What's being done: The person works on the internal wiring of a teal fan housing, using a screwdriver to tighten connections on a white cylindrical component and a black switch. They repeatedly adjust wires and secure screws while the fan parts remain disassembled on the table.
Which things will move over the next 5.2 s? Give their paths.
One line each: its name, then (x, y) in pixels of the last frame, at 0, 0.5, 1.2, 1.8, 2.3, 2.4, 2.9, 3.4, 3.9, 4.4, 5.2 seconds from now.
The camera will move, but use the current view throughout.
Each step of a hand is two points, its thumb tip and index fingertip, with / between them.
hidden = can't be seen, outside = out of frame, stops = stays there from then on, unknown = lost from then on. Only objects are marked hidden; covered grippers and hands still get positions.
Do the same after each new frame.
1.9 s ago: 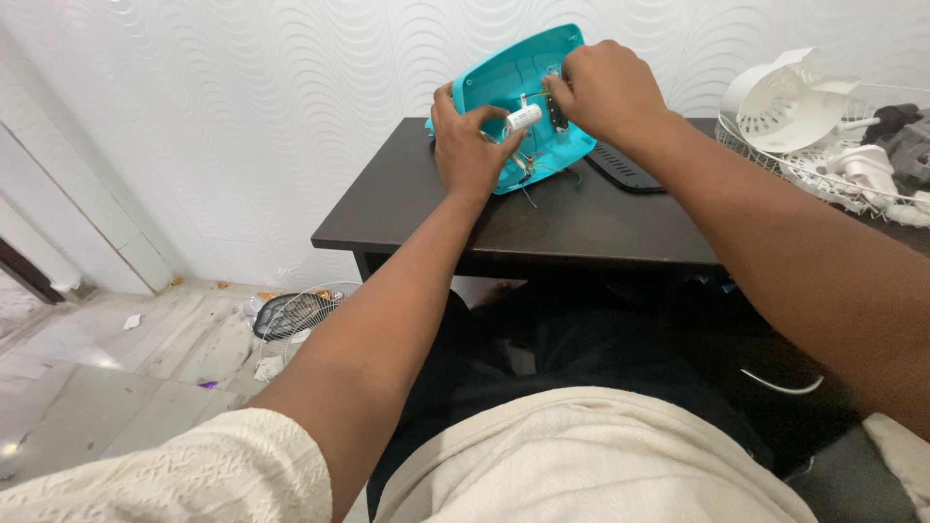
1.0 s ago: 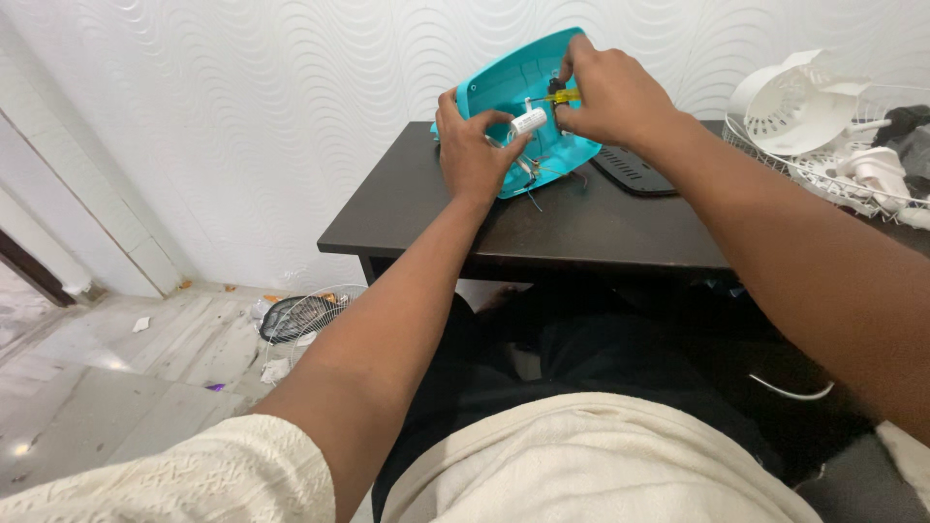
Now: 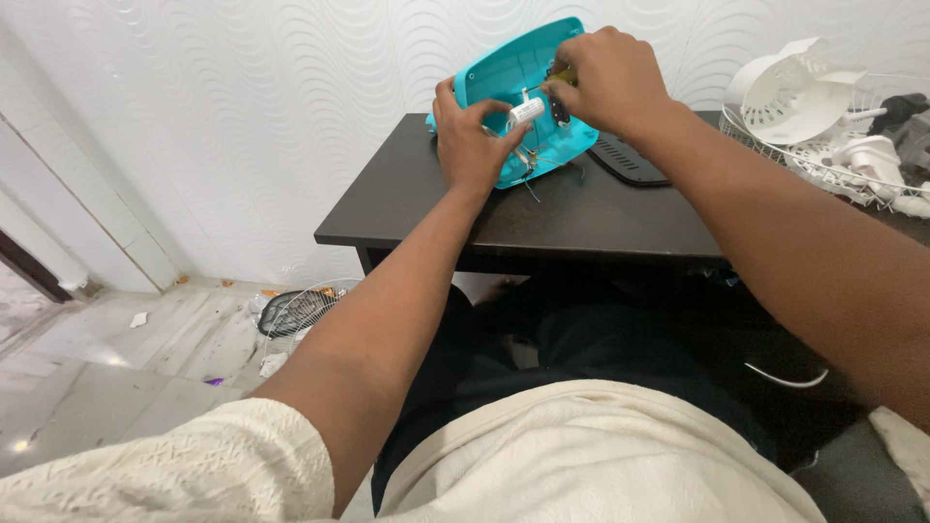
teal fan base housing: (523, 102) (524, 100) (523, 105) (523, 105) (522, 106) (523, 105) (528, 99) (536, 103) (535, 106) (497, 67) (543, 111)
yellow-handled screwdriver: (559, 78) (559, 84) (550, 87) (549, 95) (547, 100) (548, 102) (562, 121) (681, 141) (661, 180) (603, 111) (621, 46)
left hand: (528, 131)/(507, 118) (531, 132)/(508, 117) (531, 135)/(508, 121) (528, 133)/(507, 120) (527, 135)/(507, 120) (527, 133)/(507, 118) (533, 132)/(508, 117) (517, 111)/(506, 88) (479, 94)/(467, 114) (415, 95)/(434, 103) (477, 91)/(477, 113)
right hand: (552, 92)/(565, 75) (558, 101)/(568, 73) (549, 93)/(561, 88) (547, 93)/(554, 109) (553, 93)/(552, 108) (555, 93)/(553, 109) (563, 104)/(546, 131) (684, 151)/(692, 157) (648, 204)/(669, 176) (573, 128)/(595, 90) (589, 62)/(598, 59)

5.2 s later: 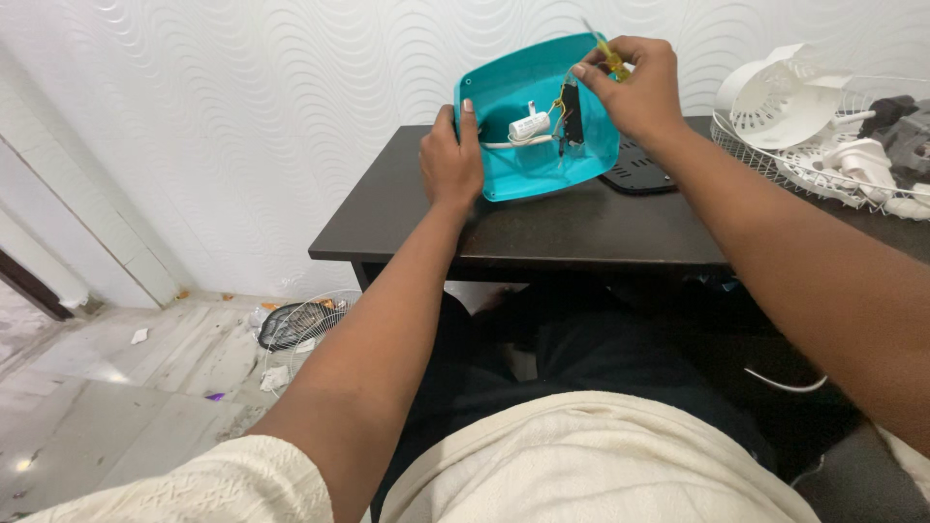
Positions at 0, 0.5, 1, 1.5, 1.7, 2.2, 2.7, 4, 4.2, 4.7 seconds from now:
teal fan base housing: (535, 118) (514, 91) (454, 58) (435, 54) (442, 53) (448, 56) (442, 55) (440, 62) (466, 56) (492, 59)
yellow-handled screwdriver: (609, 52) (546, 133) (491, 159) (493, 146) (504, 151) (509, 119) (517, 120) (530, 143) (524, 145) (535, 136)
left hand: (468, 101)/(469, 122) (437, 106)/(444, 124) (417, 118)/(475, 121) (453, 101)/(475, 103) (470, 107)/(479, 107) (487, 116)/(486, 113) (466, 106)/(468, 108) (483, 117)/(460, 114) (496, 118)/(483, 116) (509, 128)/(502, 125)
right hand: (578, 68)/(587, 65) (538, 153)/(556, 140) (479, 174)/(477, 164) (498, 160)/(485, 144) (506, 166)/(498, 150) (489, 128)/(498, 111) (503, 136)/(509, 127) (517, 149)/(525, 117) (508, 148)/(513, 116) (512, 144)/(537, 128)

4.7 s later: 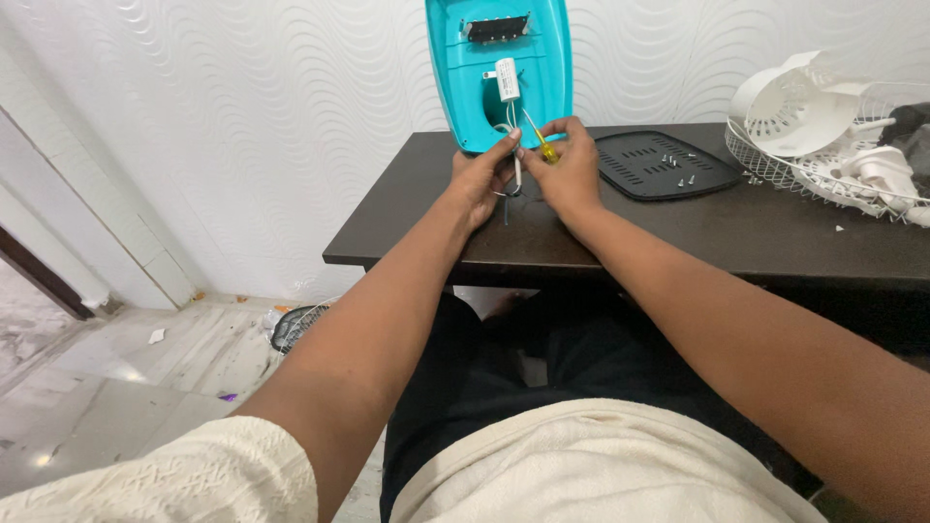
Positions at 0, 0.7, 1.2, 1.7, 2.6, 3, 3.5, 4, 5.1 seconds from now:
teal fan base housing: (500, 67) (518, 74) (508, 100) (515, 110) (516, 108) (516, 108) (516, 108) (513, 114) (474, 123)
yellow-handled screwdriver: (542, 142) (637, 128) (710, 156) (722, 153) (725, 153) (723, 154) (721, 154) (710, 158) (724, 148)
left hand: (516, 134)/(510, 131) (510, 147)/(488, 129) (466, 155)/(445, 122) (469, 143)/(436, 97) (692, 176)/(682, 170) (690, 179)/(681, 170) (623, 152)/(615, 138) (603, 179)/(599, 155) (523, 182)/(513, 176)
right hand: (519, 150)/(544, 134) (621, 131)/(624, 136) (691, 178)/(709, 158) (703, 176)/(701, 164) (701, 177)/(707, 165) (703, 179)/(707, 170) (700, 176)/(702, 166) (691, 182)/(696, 181) (700, 165)/(707, 157)

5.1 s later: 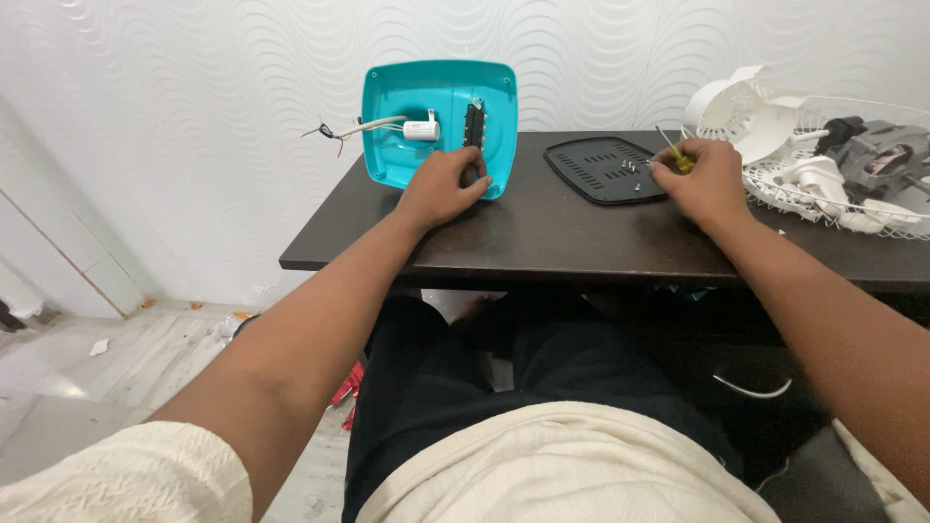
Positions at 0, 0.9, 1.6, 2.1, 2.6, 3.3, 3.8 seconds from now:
teal fan base housing: (439, 125) (448, 126) (464, 113) (467, 114) (463, 117) (480, 109) (497, 111)
yellow-handled screwdriver: (677, 153) (542, 151) (546, 156) (549, 157) (548, 159) (525, 177) (525, 183)
left hand: (489, 184)/(479, 178) (479, 148)/(471, 141) (488, 175)/(483, 135) (486, 175)/(485, 132) (492, 172)/(473, 142) (482, 173)/(484, 145) (485, 176)/(481, 157)
right hand: (656, 169)/(662, 162) (525, 154)/(519, 148) (517, 176)/(512, 170) (520, 177)/(516, 170) (517, 175)/(513, 169) (518, 187)/(510, 179) (514, 196)/(509, 189)

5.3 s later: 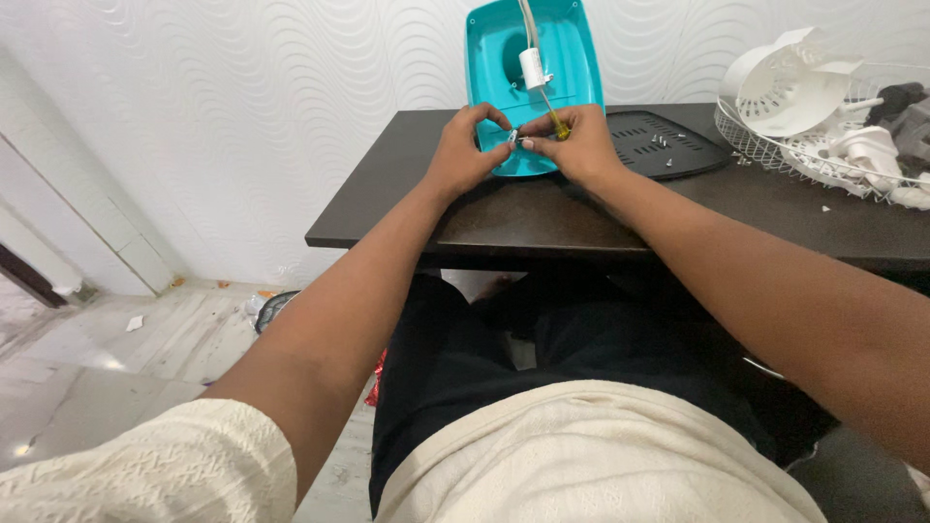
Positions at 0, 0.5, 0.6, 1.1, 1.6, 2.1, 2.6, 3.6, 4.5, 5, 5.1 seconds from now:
yellow-handled screwdriver: (557, 121) (550, 123) (550, 123) (535, 125) (529, 135) (536, 130) (535, 133) (563, 117) (541, 116) stops
right hand: (524, 145)/(524, 132) (520, 143)/(522, 133) (520, 144)/(521, 133) (516, 145)/(521, 134) (522, 141)/(514, 130) (522, 138)/(522, 130) (517, 139)/(526, 132) (554, 128)/(554, 113) (540, 122)/(537, 112) stops

